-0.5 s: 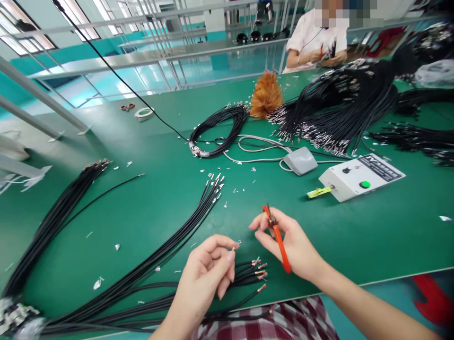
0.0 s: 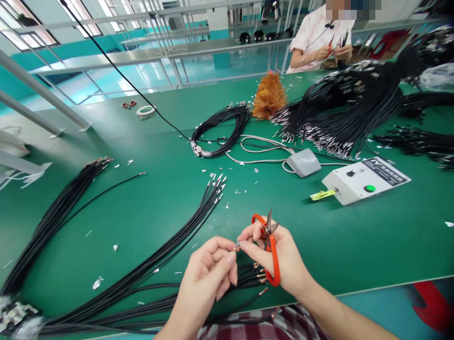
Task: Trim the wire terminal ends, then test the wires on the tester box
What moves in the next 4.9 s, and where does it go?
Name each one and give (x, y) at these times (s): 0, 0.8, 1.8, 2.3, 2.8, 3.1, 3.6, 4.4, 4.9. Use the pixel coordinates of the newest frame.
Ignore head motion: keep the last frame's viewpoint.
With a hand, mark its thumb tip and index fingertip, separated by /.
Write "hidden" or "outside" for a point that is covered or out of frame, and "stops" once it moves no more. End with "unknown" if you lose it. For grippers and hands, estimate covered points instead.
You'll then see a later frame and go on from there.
orange-handled scissors: (270, 242) (266, 242) (253, 254) (244, 251) (241, 252) (241, 251) (245, 254) (244, 263) (254, 254)
black wire with stripped end: (236, 248) (231, 247) (211, 242) (213, 246) (211, 248) (211, 247) (217, 248) (215, 251) (223, 250)
left hand: (239, 247)/(236, 249) (234, 247)/(230, 235) (215, 241)/(221, 227) (215, 246)/(222, 229) (213, 246)/(220, 230) (213, 246)/(218, 229) (217, 248)/(221, 232) (218, 246)/(221, 230) (226, 250)/(227, 247)
right hand: (240, 244)/(257, 244) (237, 244)/(253, 241) (237, 251)/(254, 252) (229, 249)/(249, 252) (228, 248)/(247, 252) (229, 246)/(248, 251) (231, 251)/(253, 260) (231, 257)/(253, 265) (237, 253)/(259, 257)

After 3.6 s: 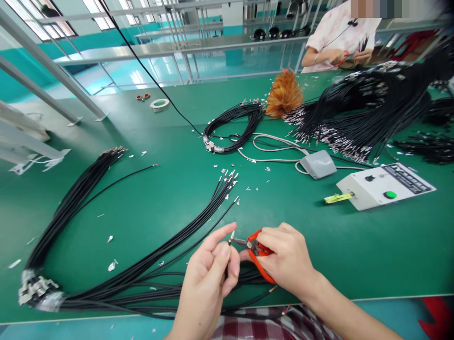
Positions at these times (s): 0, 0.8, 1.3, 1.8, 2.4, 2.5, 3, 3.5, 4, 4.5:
orange-handled scissors: (257, 250) (256, 258) (266, 251) (265, 253) (272, 254) (283, 243) (284, 241) (280, 248) (276, 241) (285, 232)
black wire with stripped end: (231, 242) (228, 244) (238, 244) (237, 245) (233, 244) (236, 245) (241, 251) (246, 250) (248, 251) (244, 243)
left hand: (232, 241)/(234, 226) (233, 239)/(233, 224) (241, 244)/(240, 241) (239, 248)/(237, 249) (237, 247)/(236, 246) (238, 247)/(239, 246) (244, 255)/(252, 261) (253, 252)/(251, 271) (254, 254)/(248, 261) (250, 247)/(243, 253)
right hand: (243, 245)/(263, 256) (244, 251)/(264, 262) (250, 248)/(270, 254) (255, 247)/(271, 253) (254, 247)/(282, 258) (256, 243)/(285, 254) (259, 242)/(275, 250) (250, 252)/(262, 253) (253, 253)/(264, 242) (261, 230)/(270, 230)

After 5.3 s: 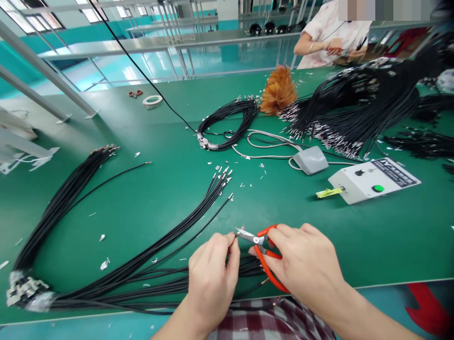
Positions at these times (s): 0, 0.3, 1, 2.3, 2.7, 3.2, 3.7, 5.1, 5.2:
orange-handled scissors: (264, 248) (263, 248) (273, 211) (280, 226) (277, 226) (271, 248) (271, 255) (271, 226) (271, 227)
black wire with stripped end: (229, 198) (229, 198) (231, 204) (242, 231) (245, 233) (231, 226) (237, 232) (239, 236) (239, 235)
left hand: (234, 245)/(239, 243) (235, 243)/(239, 242) (227, 207)/(231, 209) (241, 238)/(246, 242) (245, 236)/(248, 242) (235, 228)/(235, 233) (243, 230)/(236, 243) (247, 236)/(238, 239) (246, 235)/(239, 240)
right hand: (258, 241)/(271, 249) (260, 241)/(271, 250) (252, 209)/(260, 215) (250, 231)/(262, 227) (246, 231)/(261, 228) (252, 250)/(271, 253) (245, 257)/(268, 262) (242, 232)/(256, 226) (243, 232)/(257, 227)

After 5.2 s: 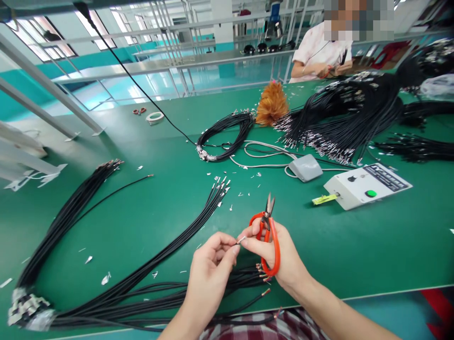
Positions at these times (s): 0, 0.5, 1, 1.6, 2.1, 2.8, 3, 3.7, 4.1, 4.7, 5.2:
orange-handled scissors: (268, 235) (274, 209) (268, 235) (267, 245) (265, 244) (255, 252) (255, 253) (253, 249) (242, 248) (263, 252) (266, 252)
black wire with stripped end: (237, 244) (240, 248) (238, 243) (235, 242) (227, 236) (229, 240) (229, 242) (221, 239) (216, 240) (231, 245) (238, 247)
left hand: (244, 244)/(238, 250) (244, 248)/(240, 257) (242, 242)/(237, 250) (237, 240)/(235, 236) (231, 236)/(233, 226) (234, 239)/(235, 230) (234, 240)/(235, 232) (223, 237)/(232, 230) (218, 237)/(229, 230) (234, 245)/(226, 226) (244, 257)/(242, 246)
right hand: (241, 241)/(255, 236) (253, 205)/(259, 207) (241, 238)/(255, 235) (240, 243)/(253, 241) (246, 243)/(255, 240) (241, 253)/(258, 253) (243, 252)/(260, 254) (236, 249)/(251, 247) (230, 245)/(246, 247) (249, 249)/(263, 250) (254, 245)/(268, 253)

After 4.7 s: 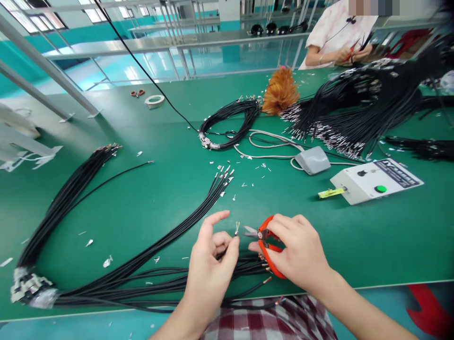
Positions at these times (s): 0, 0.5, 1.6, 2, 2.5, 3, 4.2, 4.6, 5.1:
orange-handled scissors: (267, 242) (269, 242) (293, 233) (291, 234) (288, 217) (283, 225) (283, 233) (279, 241) (278, 244)
black wire with stripped end: hidden hidden (208, 208) (203, 210) (256, 224) (252, 226) (254, 225) (241, 215) (248, 220)
left hand: (239, 235)/(230, 215) (248, 246)/(246, 236) (198, 218)/(203, 224) (195, 219)/(203, 219) (255, 227)/(263, 232) unknown
right hand: (253, 239)/(267, 240) (258, 236)/(271, 243) (274, 225)/(287, 237) (271, 227)/(285, 237) (268, 211)/(266, 217) (267, 224)/(263, 227) (270, 228)/(270, 234) (257, 244)/(276, 245) (254, 249)/(275, 254)

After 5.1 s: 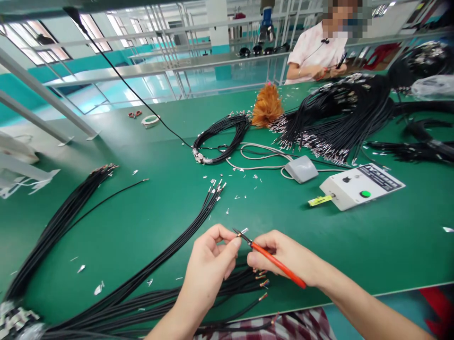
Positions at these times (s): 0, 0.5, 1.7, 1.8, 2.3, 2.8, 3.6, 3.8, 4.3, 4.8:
orange-handled scissors: (270, 258) (266, 257) (270, 208) (273, 215) (279, 235) (277, 236) (270, 247) (266, 246) (261, 248) (260, 247)
black wire with stripped end: (239, 235) (238, 235) (246, 246) (241, 242) (243, 242) (246, 243) (239, 240) (229, 234) (233, 238) (233, 238)
left hand: (245, 236)/(235, 244) (242, 236)/(232, 244) (251, 250)/(248, 260) (247, 243)/(239, 253) (246, 245)/(244, 256) (251, 244)/(244, 254) (242, 238)/(243, 230) (233, 233)/(234, 225) (237, 238)/(239, 229) (236, 236)/(238, 228)
right hand: (245, 265)/(268, 269) (248, 260)/(273, 267) (251, 206)/(255, 210) (252, 214)/(258, 211) (254, 235)/(263, 236) (249, 241)/(263, 238) (246, 238)/(256, 243) (248, 246)/(259, 244) (244, 247)/(262, 249) (248, 244)/(265, 250)

